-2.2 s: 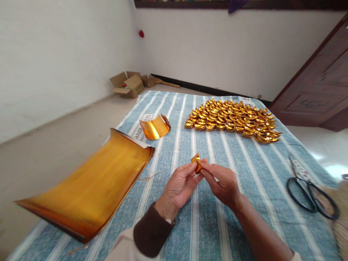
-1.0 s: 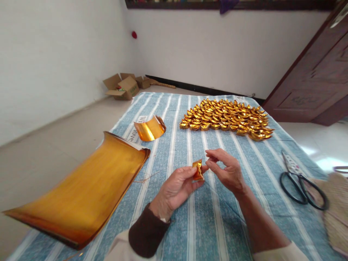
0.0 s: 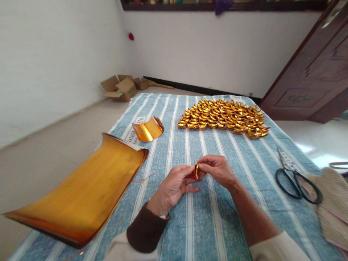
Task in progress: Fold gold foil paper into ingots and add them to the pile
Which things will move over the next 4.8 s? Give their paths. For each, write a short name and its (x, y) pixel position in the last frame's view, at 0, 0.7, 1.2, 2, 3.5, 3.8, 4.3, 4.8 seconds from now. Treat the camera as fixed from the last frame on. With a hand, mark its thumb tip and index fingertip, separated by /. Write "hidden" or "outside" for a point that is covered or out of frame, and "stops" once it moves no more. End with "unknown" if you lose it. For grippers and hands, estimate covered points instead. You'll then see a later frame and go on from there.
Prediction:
small folded gold foil piece: (196, 172) (199, 166) (197, 165) stops
left hand: (196, 166)/(200, 169) (195, 168)/(196, 164) stops
right hand: (197, 165)/(197, 166) (201, 163)/(202, 163) (200, 167)/(199, 163) (204, 167)/(202, 170) (200, 165)/(200, 169) stops

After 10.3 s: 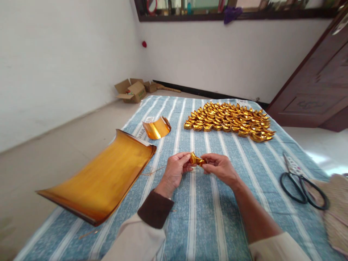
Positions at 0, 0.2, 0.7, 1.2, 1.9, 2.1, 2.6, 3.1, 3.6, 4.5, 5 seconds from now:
left hand: (191, 156)/(193, 155) (190, 156)/(193, 154) (195, 157)/(194, 155) (198, 161)/(197, 156) (193, 158)/(190, 145) (191, 156)/(185, 145) (191, 156)/(187, 155) (193, 164)/(191, 165) (191, 167)/(185, 162) (191, 165)/(193, 167) (190, 164)/(189, 167)
right hand: (202, 166)/(200, 159) (205, 159)/(200, 158) (205, 157)/(204, 154) (207, 156)/(207, 151) (205, 156)/(205, 153) (206, 156)/(206, 154) (211, 154)/(209, 152) (212, 157)/(207, 158) (213, 159)/(211, 161) (199, 171)/(198, 175) (199, 171)/(198, 176)

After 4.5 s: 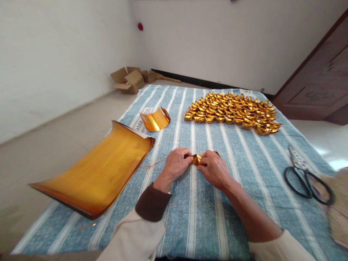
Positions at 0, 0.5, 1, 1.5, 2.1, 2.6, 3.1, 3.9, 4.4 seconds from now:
left hand: (191, 158)/(192, 161) (189, 158)/(189, 160) (189, 158)/(188, 161) (190, 168)/(195, 165) (195, 176)/(198, 163) stops
right hand: (199, 164)/(198, 168) (199, 165)/(198, 170) (201, 164)/(199, 169) (200, 164)/(199, 170) (203, 165)/(200, 169) (213, 148)/(213, 148) (215, 147)/(216, 150) (210, 160)/(210, 157) (212, 160)/(211, 162)

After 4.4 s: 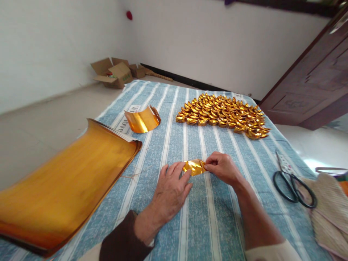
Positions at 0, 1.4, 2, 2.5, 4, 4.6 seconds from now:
small folded gold foil piece: (194, 167) (194, 171) (194, 171) (193, 171) (193, 179) (190, 175)
left hand: (189, 183)/(192, 172) (188, 183)/(193, 175) (187, 181)/(192, 173) (187, 181)/(191, 173) (182, 179)/(187, 174) (180, 173)/(182, 179)
right hand: (206, 166)/(205, 168) (204, 171)/(202, 174) (206, 170)/(204, 176) (205, 170)/(203, 175) (203, 173)/(205, 176) (198, 176)/(202, 184)

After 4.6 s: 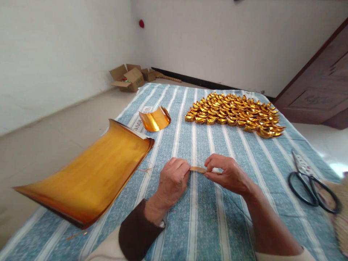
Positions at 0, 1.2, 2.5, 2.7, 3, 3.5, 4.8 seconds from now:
small folded gold foil piece: (198, 170) (196, 172) (195, 172) (197, 172) (197, 174) (197, 177) (195, 168)
left hand: (189, 168)/(191, 173) (191, 170)/(191, 178) (198, 183)/(201, 178) (192, 170)/(192, 172) (194, 171)/(190, 172) (190, 176)/(189, 180) (193, 171)/(192, 165)
right hand: (207, 171)/(210, 178) (202, 168)/(205, 173) (200, 170)/(205, 175) (200, 169)/(206, 174) (198, 170)/(205, 173) (197, 174)/(198, 173) (197, 168)/(200, 175)

